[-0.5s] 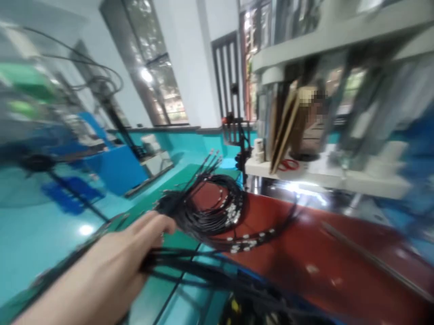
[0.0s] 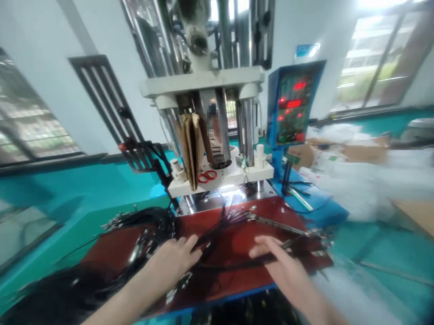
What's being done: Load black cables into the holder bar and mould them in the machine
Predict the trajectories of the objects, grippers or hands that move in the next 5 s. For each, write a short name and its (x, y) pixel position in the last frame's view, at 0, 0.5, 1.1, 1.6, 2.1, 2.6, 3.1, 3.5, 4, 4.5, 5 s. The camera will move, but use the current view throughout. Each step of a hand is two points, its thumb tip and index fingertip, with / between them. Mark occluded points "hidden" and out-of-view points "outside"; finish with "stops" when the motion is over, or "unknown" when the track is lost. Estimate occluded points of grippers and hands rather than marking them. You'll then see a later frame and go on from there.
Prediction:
bunch of black cables with metal tips: (203, 253) (265, 236) (255, 211) (256, 231) (259, 245) (215, 188) (189, 184) (238, 209) (252, 228) (269, 228) (280, 235)
left hand: (185, 261)/(198, 259) (269, 246)/(272, 243) (254, 212)/(254, 219) (254, 237)/(255, 241) (261, 248)/(264, 241) (210, 186)/(215, 193) (200, 185)/(205, 192) (248, 206)/(248, 213) (263, 226)/(261, 236) (283, 223)/(282, 233) (294, 235)/(293, 243)
right hand: (271, 239)/(262, 240) (264, 232)/(258, 222) (268, 210)/(268, 211) (276, 219)/(269, 213) (253, 252)/(247, 238) (197, 280)/(192, 288) (248, 202)/(249, 202) (242, 232)/(242, 234) (277, 211)/(272, 207) (278, 203)/(266, 197) (278, 201)/(267, 199)

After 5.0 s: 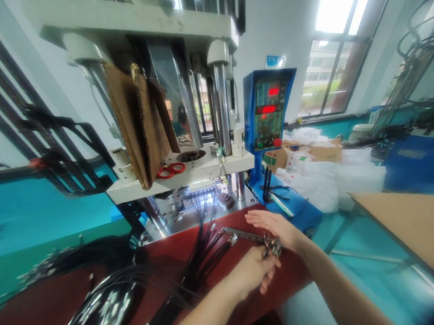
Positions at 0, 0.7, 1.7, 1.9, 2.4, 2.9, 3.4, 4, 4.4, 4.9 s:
metal holder bar: (250, 237) (246, 235) (259, 237) (259, 239) (264, 239) (257, 238) (257, 237) (257, 235) stops
bunch of black cables with metal tips: (264, 255) (257, 253) (253, 261) (252, 260) (252, 255) (250, 254) (243, 244) (243, 247) (246, 247) (242, 247)
left hand: (279, 255)/(278, 263) (270, 248)/(268, 256) (266, 261)/(264, 266) (265, 262)/(266, 268) (262, 254)/(262, 262) (260, 254)/(259, 263) (252, 241)/(250, 243) (254, 240)/(255, 252) (258, 248)/(253, 255) (248, 235)/(250, 243)
right hand: (260, 217)/(248, 214) (255, 225)/(247, 227) (265, 244)/(263, 257) (263, 245)/(259, 255) (270, 247)/(264, 237) (264, 251)/(258, 240) stops

